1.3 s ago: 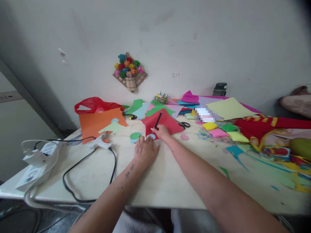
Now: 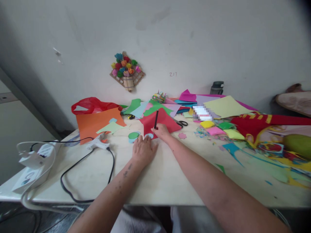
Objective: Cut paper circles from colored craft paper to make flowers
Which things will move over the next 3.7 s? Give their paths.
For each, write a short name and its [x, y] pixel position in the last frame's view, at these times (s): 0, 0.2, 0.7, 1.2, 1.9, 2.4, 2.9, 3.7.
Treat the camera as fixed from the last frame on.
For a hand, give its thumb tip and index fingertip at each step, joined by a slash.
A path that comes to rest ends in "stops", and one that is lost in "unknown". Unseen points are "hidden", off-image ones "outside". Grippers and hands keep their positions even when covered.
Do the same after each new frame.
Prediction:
black pencil: [156, 120] [156, 119] [155, 120] [154, 121] [155, 120] [152, 123] stops
left hand: [156, 144]/[152, 138] [157, 144]/[152, 139] [157, 144]/[153, 139] [157, 144]/[152, 138] [152, 144]/[148, 136] [146, 144]/[143, 132] stops
right hand: [151, 129]/[152, 130] [152, 129]/[153, 130] [151, 130]/[152, 132] [149, 132]/[151, 132] [148, 129]/[149, 132] [146, 134]/[147, 135] stops

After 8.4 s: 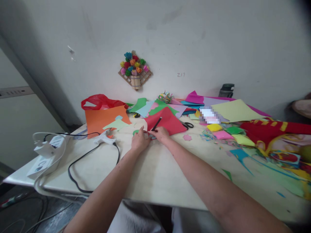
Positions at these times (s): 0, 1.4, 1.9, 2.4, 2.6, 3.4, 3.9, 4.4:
black pencil: [157, 124] [172, 121] [173, 120] [174, 125] [173, 127] [173, 128] [172, 129] [170, 130]
light blue paper circle: [153, 137] [145, 126] [154, 129] [159, 130] [161, 130] [162, 131] [162, 133] [162, 134]
left hand: [150, 137]/[144, 126] [147, 126]/[144, 131] [157, 130]/[154, 134] [159, 131]/[158, 135] [160, 131]/[158, 136] [157, 137]/[157, 130] stops
right hand: [148, 132]/[150, 132] [160, 121]/[159, 122] [164, 121]/[163, 121] [165, 125]/[165, 124] [164, 128]/[164, 126] [165, 127]/[165, 126] [166, 130]/[164, 127] [166, 131]/[164, 129]

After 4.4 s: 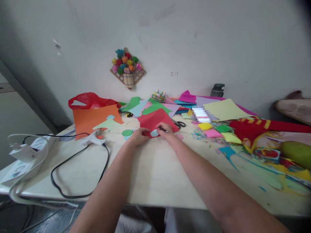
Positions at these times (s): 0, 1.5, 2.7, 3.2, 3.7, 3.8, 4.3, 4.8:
black pencil: [163, 129] [167, 126] [160, 121] [158, 120] [156, 120] stops
left hand: [149, 138]/[151, 131] [152, 134]/[152, 131] [154, 135]/[148, 129] [154, 135]/[145, 128] stops
right hand: [159, 131]/[156, 128] [160, 124]/[158, 122] [151, 128]/[152, 131] unknown

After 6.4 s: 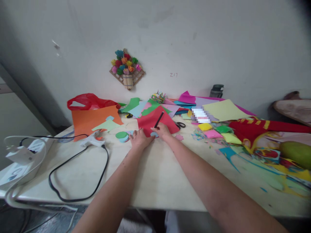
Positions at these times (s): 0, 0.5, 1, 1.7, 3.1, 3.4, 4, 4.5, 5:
black pencil: [159, 120] [160, 120] [161, 120] [163, 120] [163, 120] [163, 120] [164, 120] [163, 120] [166, 119]
right hand: [151, 128]/[153, 129] [152, 128]/[155, 129] [154, 127]/[156, 129] [156, 127]/[157, 128] [159, 129]/[160, 129] [159, 129]/[160, 130] [158, 130]/[159, 131] [158, 130]/[159, 131] [159, 127]/[160, 129]

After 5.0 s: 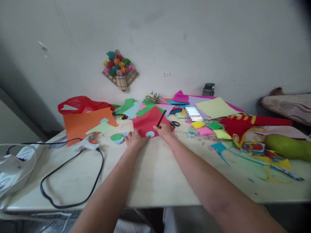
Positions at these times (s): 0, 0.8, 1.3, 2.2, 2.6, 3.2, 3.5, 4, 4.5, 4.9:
black pencil: [161, 119] [155, 121] [157, 120] [154, 122] [154, 122] [154, 121] [155, 121] [154, 123] stops
left hand: [150, 136]/[138, 129] [150, 136]/[138, 130] [149, 136]/[139, 129] [147, 134]/[138, 128] [147, 134]/[138, 128] [147, 135]/[138, 128] [146, 136]/[143, 127] [146, 141]/[146, 133] stops
right hand: [154, 127]/[155, 129] [149, 132]/[151, 133] [152, 131]/[152, 132] [146, 133]/[147, 133] unknown

